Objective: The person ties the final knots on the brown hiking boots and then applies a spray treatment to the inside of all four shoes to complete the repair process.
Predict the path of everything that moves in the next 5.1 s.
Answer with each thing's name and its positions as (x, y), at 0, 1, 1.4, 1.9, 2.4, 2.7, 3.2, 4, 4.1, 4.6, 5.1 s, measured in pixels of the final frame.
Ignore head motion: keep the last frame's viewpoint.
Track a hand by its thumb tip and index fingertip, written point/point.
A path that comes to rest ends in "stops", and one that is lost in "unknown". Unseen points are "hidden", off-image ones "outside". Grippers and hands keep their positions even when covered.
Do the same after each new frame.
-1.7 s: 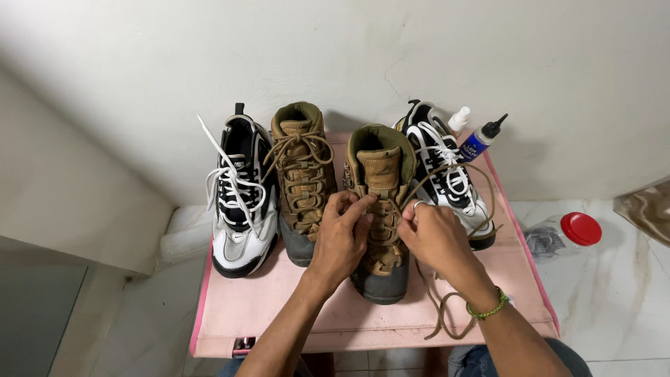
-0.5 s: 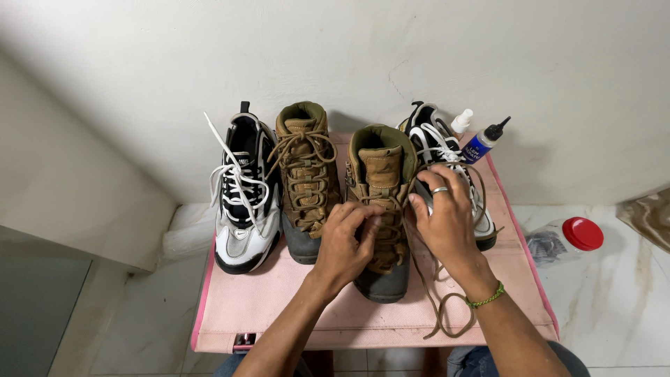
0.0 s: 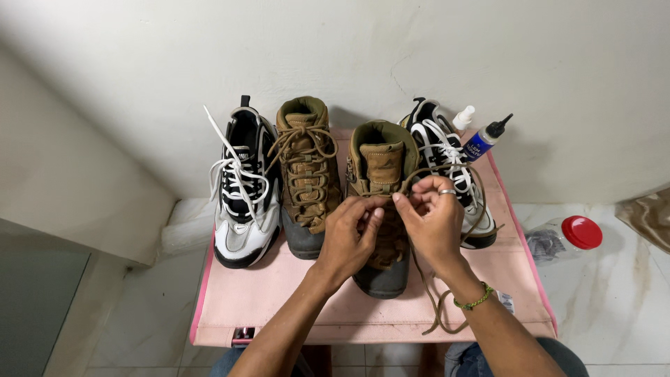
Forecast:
brown bootlace: (398, 195) (380, 209) (382, 206) (385, 216) (391, 217) (391, 212) (398, 230) (395, 216) (389, 214) (392, 207) (390, 213)
left hand: (381, 208)/(385, 199) (374, 203)/(380, 226) (375, 211)/(378, 219) (386, 222)/(388, 210) (386, 226)/(388, 211) (361, 218)/(361, 182) (411, 261)/(405, 212) (394, 228)/(396, 209) (387, 224)/(389, 215) (390, 223)/(392, 212) (387, 225)/(386, 221)
right hand: (398, 196)/(420, 190) (380, 235)/(380, 235) (380, 216)/(392, 186) (385, 219)/(387, 230) (391, 224)/(385, 218) (408, 215)/(405, 211) (406, 229)/(405, 227) (393, 230)/(393, 218) (395, 223)/(395, 219) (400, 227)/(386, 215) (396, 198)/(391, 193)

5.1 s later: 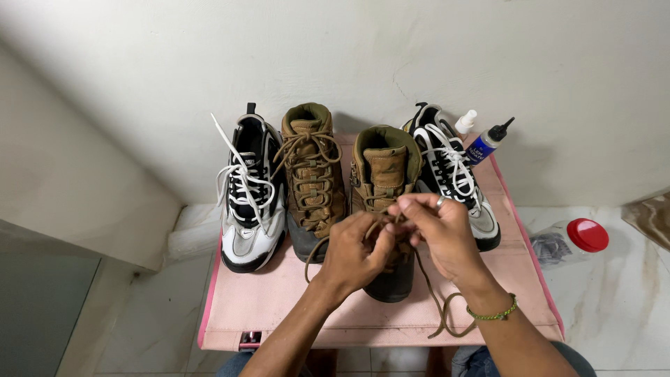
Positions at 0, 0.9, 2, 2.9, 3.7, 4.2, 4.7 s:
brown bootlace: (395, 217) (399, 203) (390, 200) stops
left hand: (391, 229)/(390, 224) (377, 210)/(383, 195) (383, 199)/(381, 191) (377, 198)/(377, 194) (371, 200)/(367, 184) (371, 220)/(359, 209) (369, 212)/(366, 196)
right hand: (400, 201)/(395, 197) (410, 193)/(410, 186) (401, 194)/(406, 217) (397, 194)/(396, 195) (408, 207)/(413, 198) (403, 214)/(411, 204) (402, 207)/(412, 198)

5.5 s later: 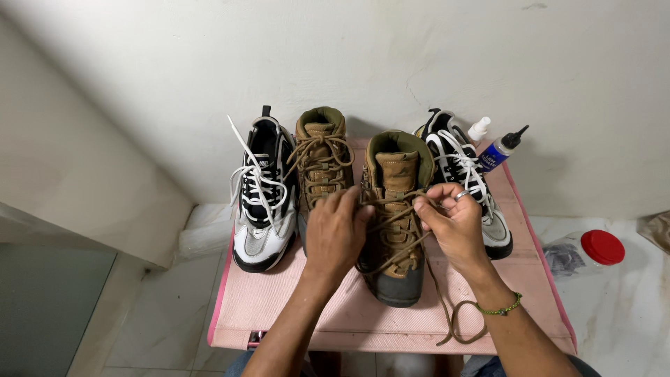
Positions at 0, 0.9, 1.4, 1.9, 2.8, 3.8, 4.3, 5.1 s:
left hand: (369, 206)/(357, 191) (378, 204)/(370, 175) (367, 224)/(361, 220) (370, 212)/(370, 211) (343, 208)/(346, 208) (354, 206)/(353, 205) (364, 210)/(363, 206) (383, 209)/(377, 205)
right hand: (417, 206)/(429, 196) (414, 207)/(421, 195) (413, 206)/(420, 192) (417, 209)/(425, 194) (419, 206)/(427, 192) (407, 211)/(422, 189) (409, 207)/(418, 198) (412, 201)/(410, 194)

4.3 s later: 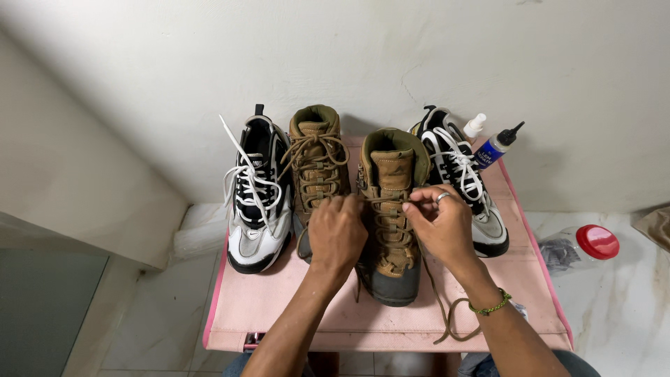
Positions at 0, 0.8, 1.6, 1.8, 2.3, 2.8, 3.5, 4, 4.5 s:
brown bootlace: (394, 200) (391, 202) (385, 211) (384, 213) (377, 220) (381, 217) (377, 222) (377, 209) (368, 207)
left hand: (360, 209)/(358, 205) (378, 209)/(373, 204) (387, 211)/(383, 209) (386, 217)/(381, 207) (377, 212)/(368, 205) (386, 215)/(376, 206) (377, 215)/(358, 210) (375, 210)/(374, 200) (339, 199)/(341, 195)
right hand: (405, 206)/(413, 197) (407, 200)/(406, 193) (390, 220)/(384, 205) (387, 222)/(387, 208) (373, 236)/(374, 219) (381, 223)/(380, 219) (374, 240)/(374, 242) (378, 225)/(379, 219) (389, 212)/(386, 216)

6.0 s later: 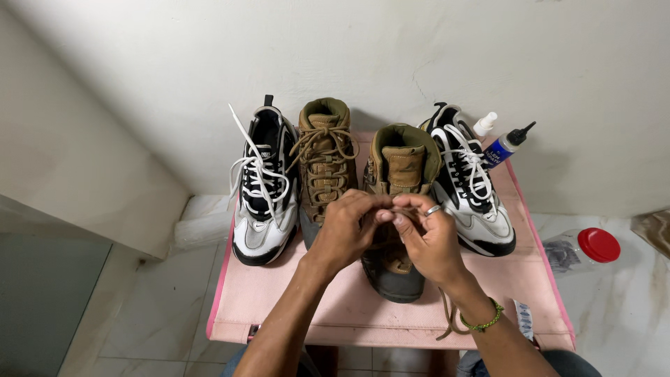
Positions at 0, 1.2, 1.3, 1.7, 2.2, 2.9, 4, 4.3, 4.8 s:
brown bootlace: (392, 212) (387, 216) (388, 216) (390, 216) (390, 216) (391, 216) (381, 204) stops
left hand: (391, 215)/(392, 203) (368, 199)/(369, 196) (366, 195)/(365, 191) (363, 196)/(365, 191) (370, 195)/(369, 191) (376, 200)/(375, 199) (374, 199)/(378, 205) (369, 196)/(373, 202) (372, 192)/(375, 197)
right hand: (397, 213)/(394, 202) (401, 199)/(400, 186) (401, 200)/(399, 189) (406, 200)/(401, 192) (404, 202)/(399, 194) (418, 210)/(427, 182) (389, 211)/(384, 201) stops

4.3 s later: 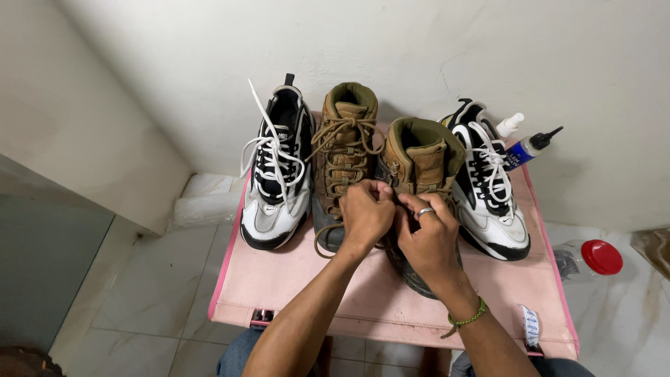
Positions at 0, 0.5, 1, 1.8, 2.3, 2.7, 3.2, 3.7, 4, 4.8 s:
brown bootlace: (396, 198) (395, 194) (398, 193) (385, 184) (387, 182) (387, 184) (386, 185) (396, 209) (397, 204) (396, 186)
left hand: (387, 188)/(390, 194) (390, 184)/(392, 190) (398, 193)/(385, 170) (367, 154)/(367, 156) (365, 154)/(372, 163) (374, 156)/(378, 165) (357, 159)/(363, 164) (384, 165)/(379, 177) (389, 163)/(383, 175) (347, 162)/(361, 167)
right hand: (403, 206)/(401, 194) (403, 207)/(406, 194) (404, 206)/(406, 196) (404, 205)/(404, 199) (406, 205)/(406, 200) (402, 215)/(403, 201) (402, 251)/(413, 251) (425, 212)/(422, 198) (426, 209)/(426, 195) (433, 199)/(427, 201)

